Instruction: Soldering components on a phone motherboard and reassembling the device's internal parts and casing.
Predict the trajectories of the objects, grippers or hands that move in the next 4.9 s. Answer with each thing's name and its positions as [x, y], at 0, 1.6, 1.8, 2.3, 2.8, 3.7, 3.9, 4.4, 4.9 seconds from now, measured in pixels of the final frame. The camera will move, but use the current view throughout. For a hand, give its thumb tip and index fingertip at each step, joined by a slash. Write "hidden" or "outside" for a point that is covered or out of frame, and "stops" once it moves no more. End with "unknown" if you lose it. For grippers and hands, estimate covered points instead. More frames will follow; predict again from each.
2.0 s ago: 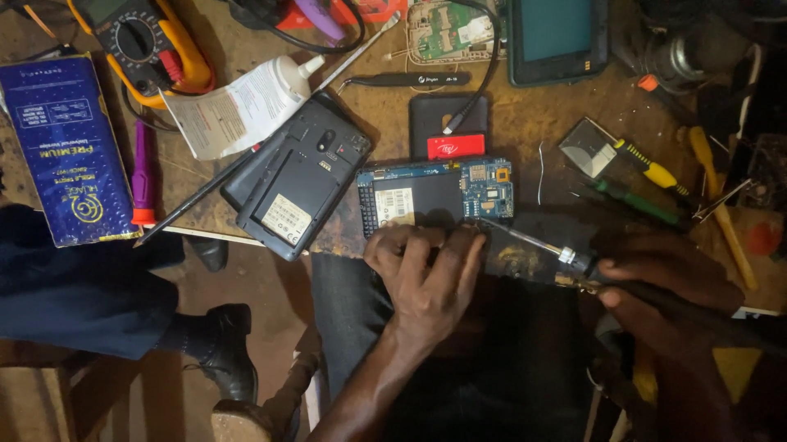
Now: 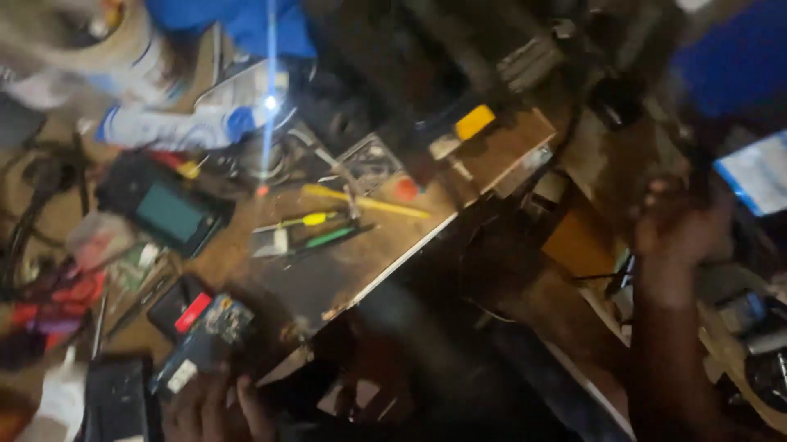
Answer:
opened phone with blue motherboard: [203, 350] [367, 234] [367, 234] [379, 244] [364, 256] [357, 358] [357, 367] [358, 361] [365, 362]
left hand: [236, 379]/[232, 375] [351, 276]/[324, 219] [341, 253]/[333, 208] [358, 251]/[343, 215] [352, 271]/[337, 250] [363, 375]/[357, 336] [367, 378]/[359, 342] [370, 373]/[368, 350] [371, 368]/[375, 350]
right hand: [702, 169]/[700, 159] [561, 370]/[540, 355] [466, 385]/[459, 352] [383, 329]/[379, 296] [389, 326]/[381, 298] [403, 345]/[394, 327] [402, 343]/[395, 327] [394, 345]/[392, 329] [394, 352]/[391, 329]

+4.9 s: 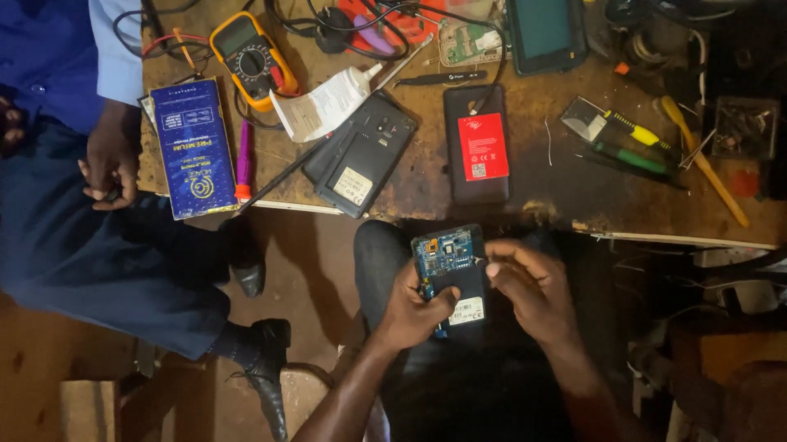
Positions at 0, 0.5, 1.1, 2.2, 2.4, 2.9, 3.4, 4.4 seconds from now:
opened phone with blue motherboard: [451, 280] [454, 282] [457, 280] [452, 277] [448, 276] [459, 283] [482, 292] [476, 291]
left hand: [455, 287]/[460, 271] [457, 290]/[460, 277] [462, 291]/[463, 274] [456, 289]/[455, 263] [456, 287]/[453, 260] [456, 296]/[459, 267] [445, 294]/[449, 277] [444, 283]/[443, 263]
right hand: [485, 268]/[480, 251] [484, 266]/[485, 261] [477, 264]/[480, 262] [498, 283]/[497, 240] [578, 266]/[529, 241] [471, 293]/[463, 267] [492, 289]/[471, 257] [483, 284]/[467, 261]

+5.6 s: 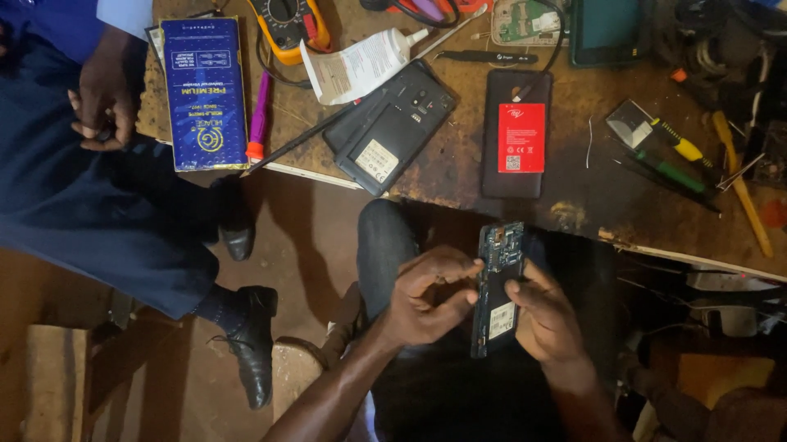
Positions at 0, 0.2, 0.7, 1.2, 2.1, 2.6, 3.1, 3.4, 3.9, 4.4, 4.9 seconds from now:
opened phone with blue motherboard: [498, 290] [500, 288] [506, 288] [507, 285] [506, 277] [569, 258] [565, 253] [568, 252] [512, 276] [466, 250] [466, 258]
black USB cable: [561, 37] [561, 37] [561, 37] [561, 37] [561, 37] [561, 37] [561, 37] [561, 37] [561, 37] [561, 37] outside
left hand: [481, 290]/[479, 268] [484, 289]/[478, 264] [476, 291]/[477, 268] [467, 281]/[471, 258] [466, 278]/[470, 238] [506, 306]/[494, 312] [502, 301]/[485, 312] [507, 301]/[492, 315] [491, 297]/[509, 257] [468, 274]/[464, 237] [462, 271]/[462, 236]
right hand: [507, 280]/[490, 253] [507, 279]/[491, 253] [519, 287]/[503, 251] [518, 290]/[508, 256] [522, 284]/[512, 247] [573, 273]/[580, 224] [570, 270]/[570, 232] [572, 269]/[571, 234] [515, 285]/[511, 261] [558, 166]/[550, 140] [552, 68]/[538, 54]

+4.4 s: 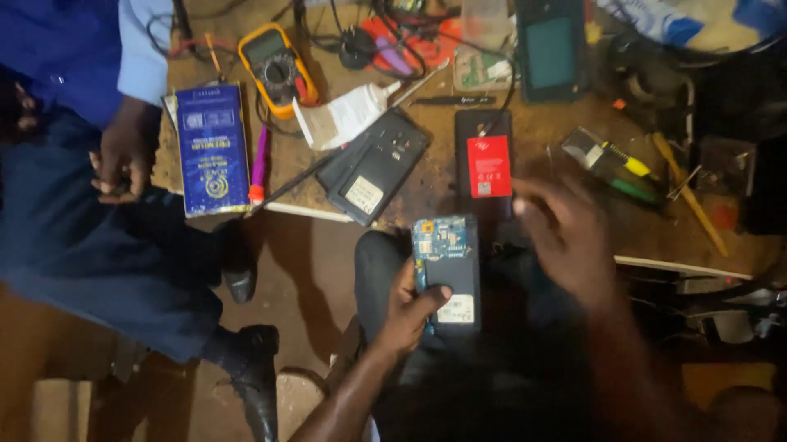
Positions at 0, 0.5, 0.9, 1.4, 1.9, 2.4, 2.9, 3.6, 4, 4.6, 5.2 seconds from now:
red phone battery: [489, 166] [489, 166] [489, 166] [489, 166] [473, 167] [480, 159] [538, 168] [533, 176] stops
black phone inner frame: [552, 47] [552, 47] [552, 47] [552, 47] [552, 47] [552, 47] [552, 47] [552, 47] [546, 48] [572, 66] [579, 107]
green phone back cover: [551, 53] [551, 53] [551, 53] [551, 53] [551, 53] [551, 53] [551, 53] [551, 53] [551, 53] [547, 57] [535, 88]
black USB cable: [512, 81] [473, 55] [473, 61] [484, 71] stops
left hand: [449, 295]/[443, 262] [443, 293]/[442, 261] [444, 292]/[443, 258] [428, 290]/[451, 255] [398, 267]/[436, 238] [392, 267]/[435, 240] [395, 275]/[456, 254] [401, 279]/[452, 253] [405, 281]/[448, 252] [410, 282]/[445, 250] [412, 280]/[467, 262]
right hand: [514, 193]/[505, 172] [501, 113]/[488, 103] [464, 120]/[446, 105] [484, 211]/[480, 175] [477, 195]/[474, 164] [499, 174]/[486, 159] [571, 193]/[546, 172] [560, 122]/[536, 92] [572, 98]/[553, 69] [553, 87]/[569, 104] [581, 67]/[611, 93]

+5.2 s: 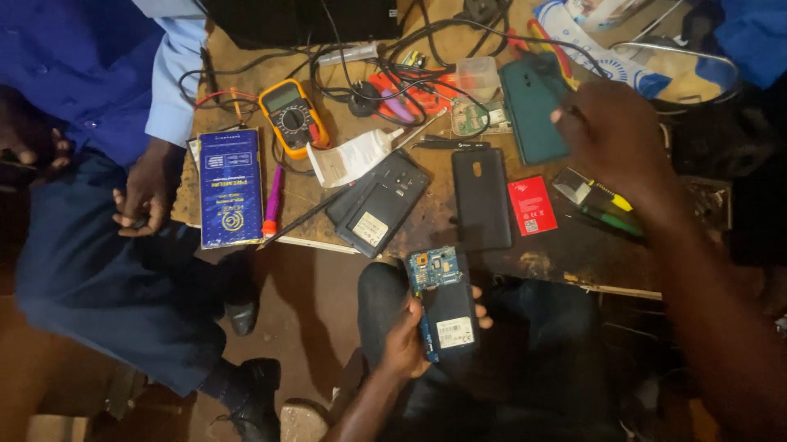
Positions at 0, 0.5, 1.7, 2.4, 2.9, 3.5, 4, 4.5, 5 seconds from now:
opened phone with blue motherboard: [443, 302] [434, 307] [431, 294] [423, 292] [434, 293] [436, 292] [442, 301] [456, 307] [450, 309]
black phone inner frame: [569, 144] [576, 181] [489, 297] [452, 296] [435, 299] [437, 297] [436, 301] [452, 307] [446, 308]
left hand: [416, 303]/[469, 287] [386, 303]/[457, 282] [388, 292]/[427, 285] [395, 302]/[431, 286] [404, 302]/[424, 288] [408, 304]/[429, 290] [415, 303]/[468, 284] [421, 308]/[445, 310] [415, 305]/[469, 287]
right hand: [569, 109]/[598, 132] [610, 231]/[592, 218] [550, 333]/[534, 308] [500, 342]/[502, 331] [480, 336]/[483, 334] [484, 329]/[486, 334] [492, 331]/[496, 342] [492, 317]/[494, 316] [479, 332]/[477, 339]

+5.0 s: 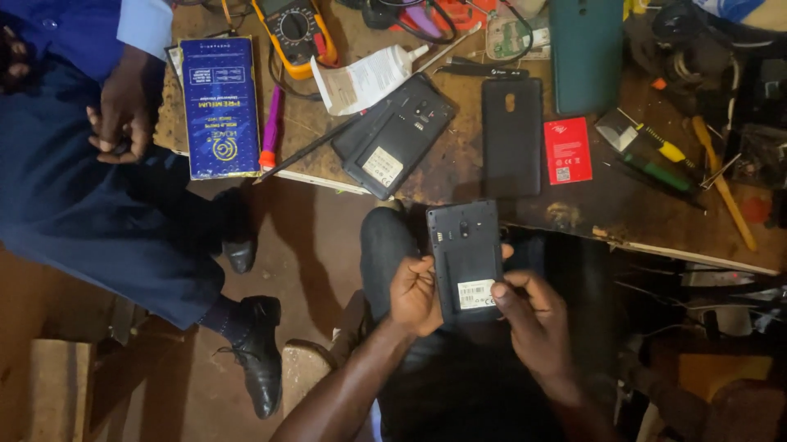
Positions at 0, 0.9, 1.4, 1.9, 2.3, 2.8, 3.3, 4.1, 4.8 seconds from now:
opened phone with blue motherboard: [467, 262] [469, 273] [476, 280] [498, 290] [503, 291] [509, 302] [534, 287] [523, 293] [503, 289]
black phone inner frame: [467, 262] [469, 273] [476, 280] [498, 290] [503, 291] [509, 302] [534, 287] [523, 293] [503, 289]
left hand: [430, 256]/[490, 239] [443, 266]/[480, 252] [456, 271]/[475, 258] [478, 291]/[494, 285] [492, 300]/[506, 286] [493, 306]/[510, 294] [505, 304]/[510, 282] [508, 302]/[504, 281] [499, 299]/[502, 281]
right hand: [497, 287]/[493, 294] [503, 282]/[499, 287] [512, 290]/[510, 264] [532, 290]/[522, 276] [513, 305]/[513, 273] [509, 316]/[510, 290] [587, 293]/[586, 274] [543, 295]/[542, 277] [518, 293]/[519, 280]

